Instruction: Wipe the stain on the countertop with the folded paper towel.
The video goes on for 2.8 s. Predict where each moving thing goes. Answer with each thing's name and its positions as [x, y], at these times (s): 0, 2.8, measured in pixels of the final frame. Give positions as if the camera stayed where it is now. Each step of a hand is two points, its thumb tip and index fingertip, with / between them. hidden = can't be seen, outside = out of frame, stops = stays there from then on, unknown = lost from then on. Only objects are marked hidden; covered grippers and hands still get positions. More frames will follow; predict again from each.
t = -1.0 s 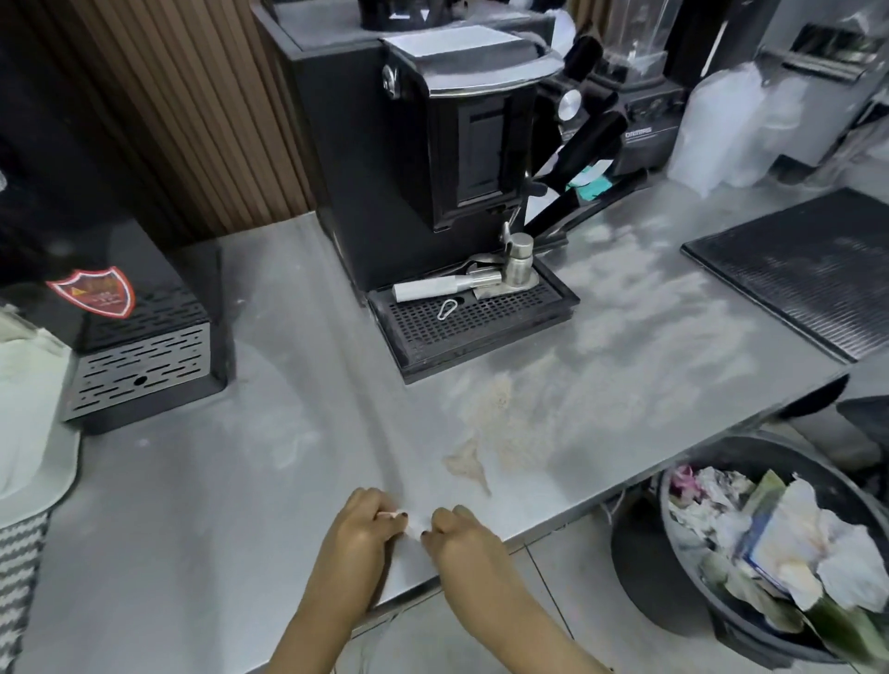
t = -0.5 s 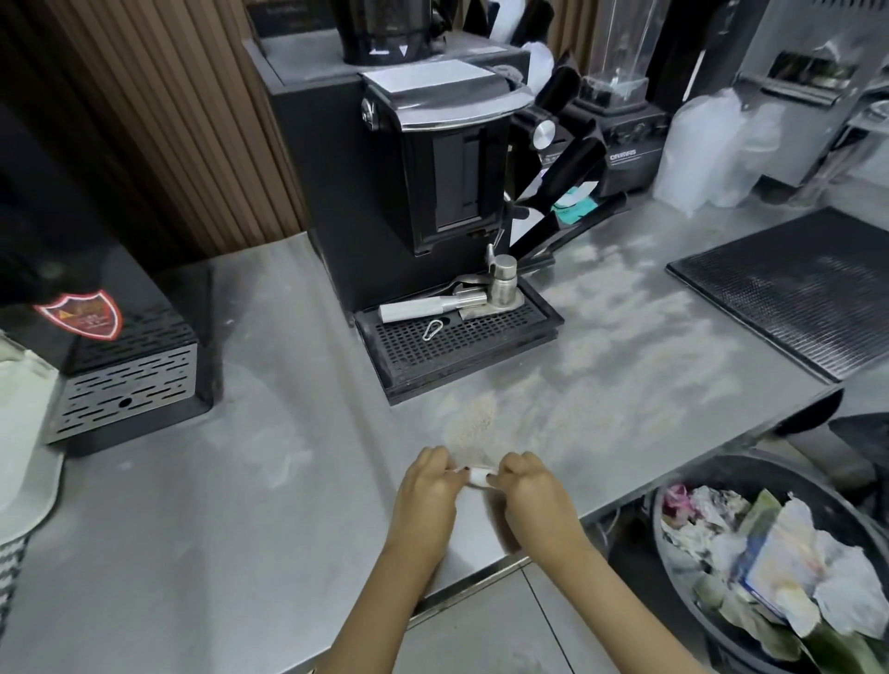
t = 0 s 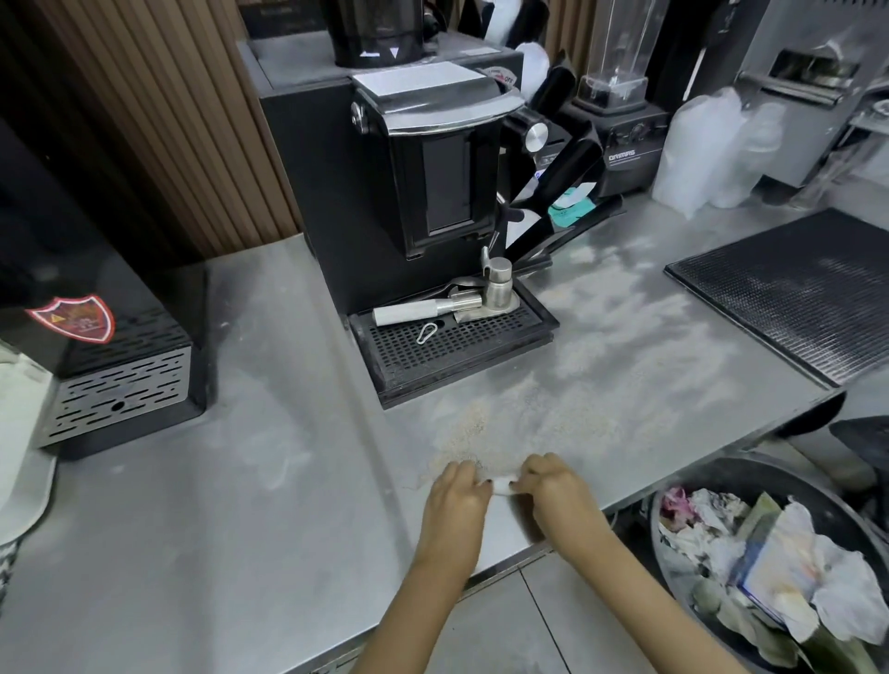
folded white paper towel: [501, 485] [553, 451]
left hand: [472, 492]/[484, 506] [528, 508]/[534, 482]
right hand: [539, 531]/[521, 517] [584, 451]/[564, 445]

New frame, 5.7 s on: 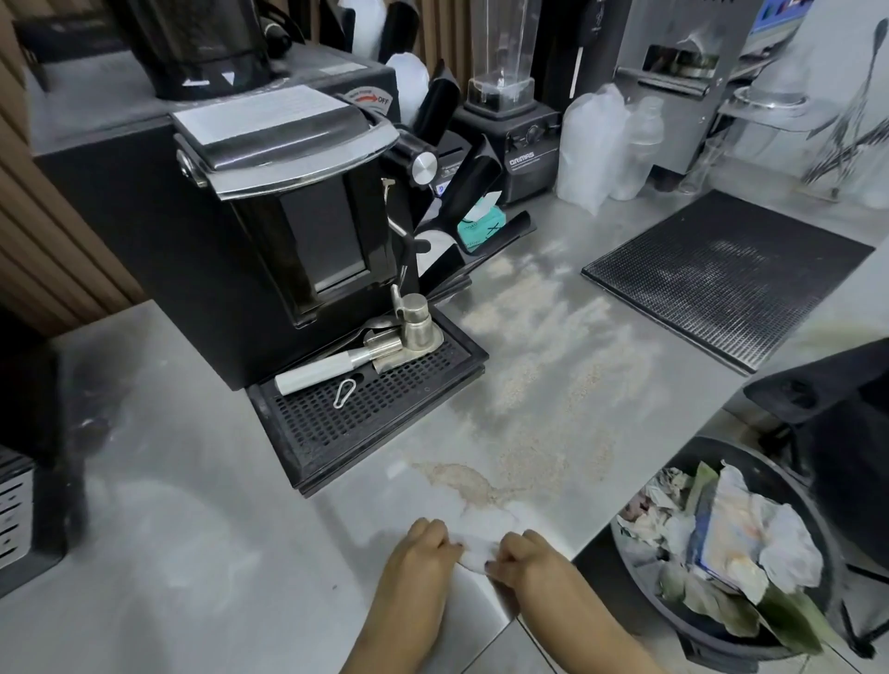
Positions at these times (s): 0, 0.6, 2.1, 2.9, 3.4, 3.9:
folded white paper towel: [476, 553] [523, 518] [463, 446] [490, 464] [514, 502] [497, 534]
left hand: [450, 564]/[455, 574] [489, 539]/[504, 531] [441, 448]/[447, 452] [462, 461]/[473, 461] [491, 496]/[495, 510] [479, 538]/[481, 558]
right hand: [500, 607]/[500, 604] [549, 566]/[546, 560] [465, 493]/[456, 495] unknown

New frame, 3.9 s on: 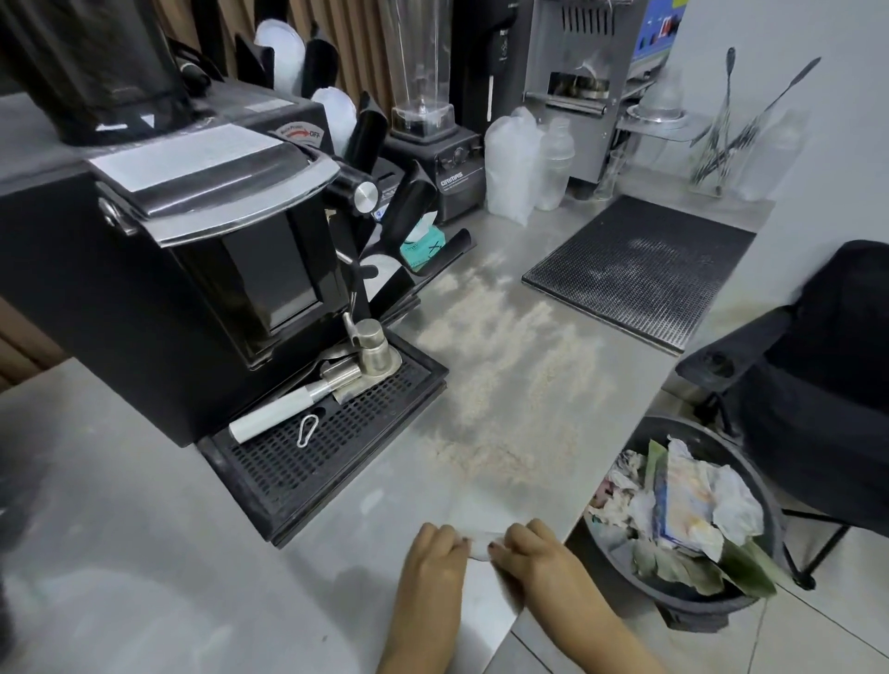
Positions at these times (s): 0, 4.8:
folded white paper towel: [481, 546] [576, 404]
left hand: [464, 554]/[468, 574] [552, 412]/[561, 426]
right hand: [500, 577]/[505, 579] [587, 406]/[592, 414]

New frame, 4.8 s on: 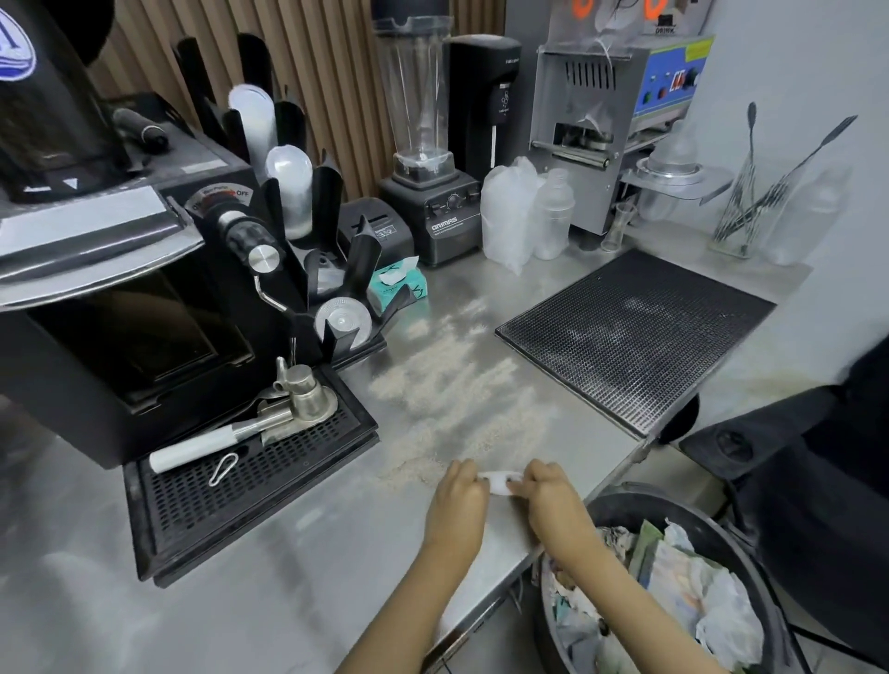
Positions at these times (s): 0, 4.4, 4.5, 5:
folded white paper towel: [500, 482] [492, 445] [488, 413] [475, 307]
left hand: [471, 487]/[480, 503] [481, 445]/[472, 460] [472, 420]/[462, 439] [462, 304]/[464, 304]
right hand: [512, 485]/[516, 496] [516, 467]/[500, 456] [524, 431]/[499, 421] [495, 308]/[482, 306]

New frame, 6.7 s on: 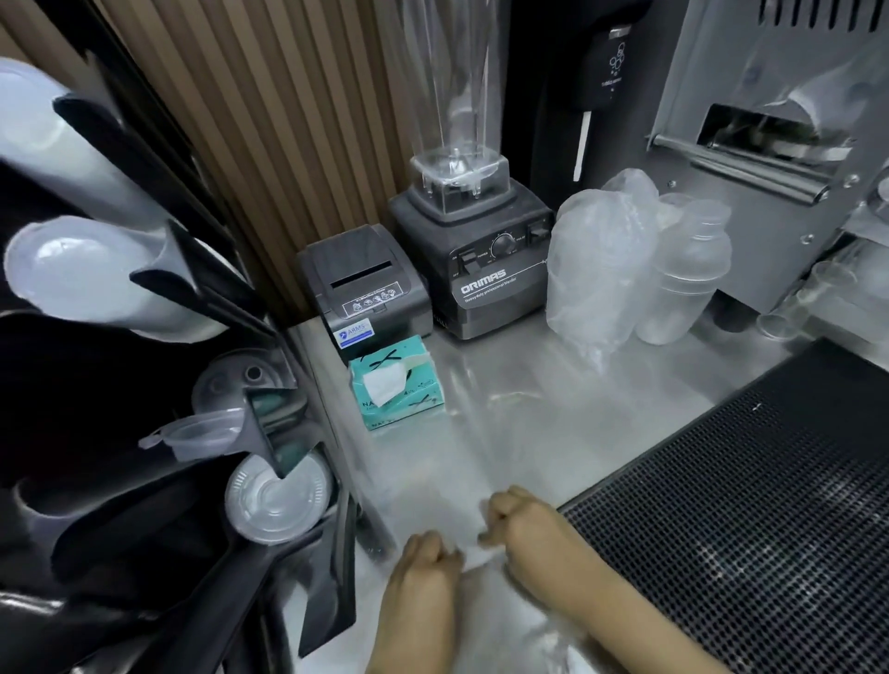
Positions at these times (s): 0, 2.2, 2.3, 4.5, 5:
folded white paper towel: [476, 554] [475, 572] [480, 518] hidden outside
left hand: [436, 544]/[453, 545] [441, 584]/[452, 585] [450, 518]/[453, 528] unknown
right hand: [517, 585]/[491, 567] [504, 570]/[493, 566] [508, 500]/[494, 505] unknown

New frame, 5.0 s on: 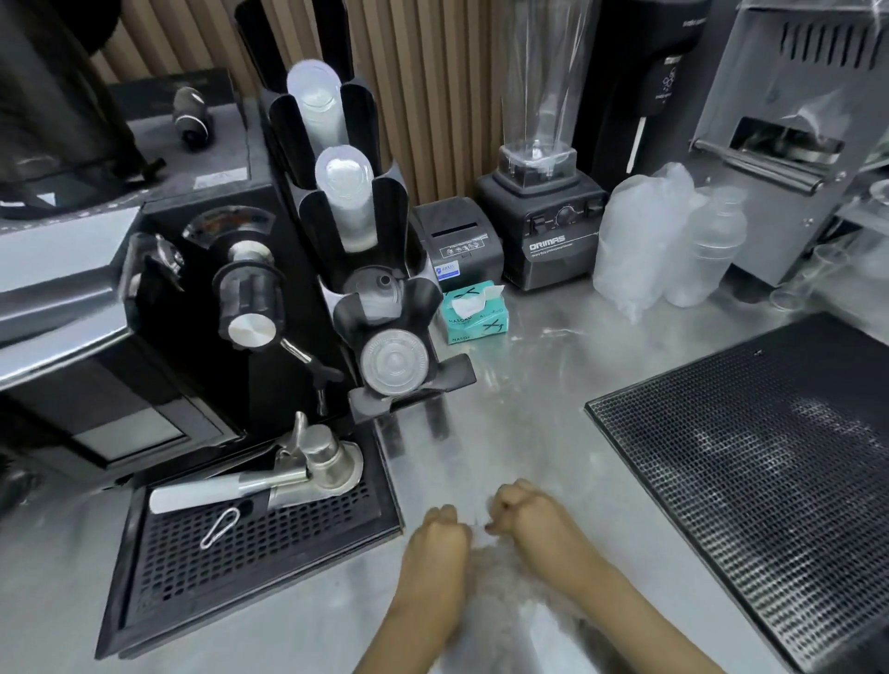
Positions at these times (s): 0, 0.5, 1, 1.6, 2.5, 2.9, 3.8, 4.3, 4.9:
folded white paper towel: [481, 535] [471, 499] [474, 512] [475, 558] [400, 558] [495, 637] [543, 625] [525, 576] [506, 523]
right hand: [495, 533]/[497, 533] [498, 484]/[485, 483] [499, 514]/[482, 500] [502, 542]/[501, 536] [415, 534]/[422, 530] [499, 618]/[513, 619] [557, 598]/[550, 597] unknown

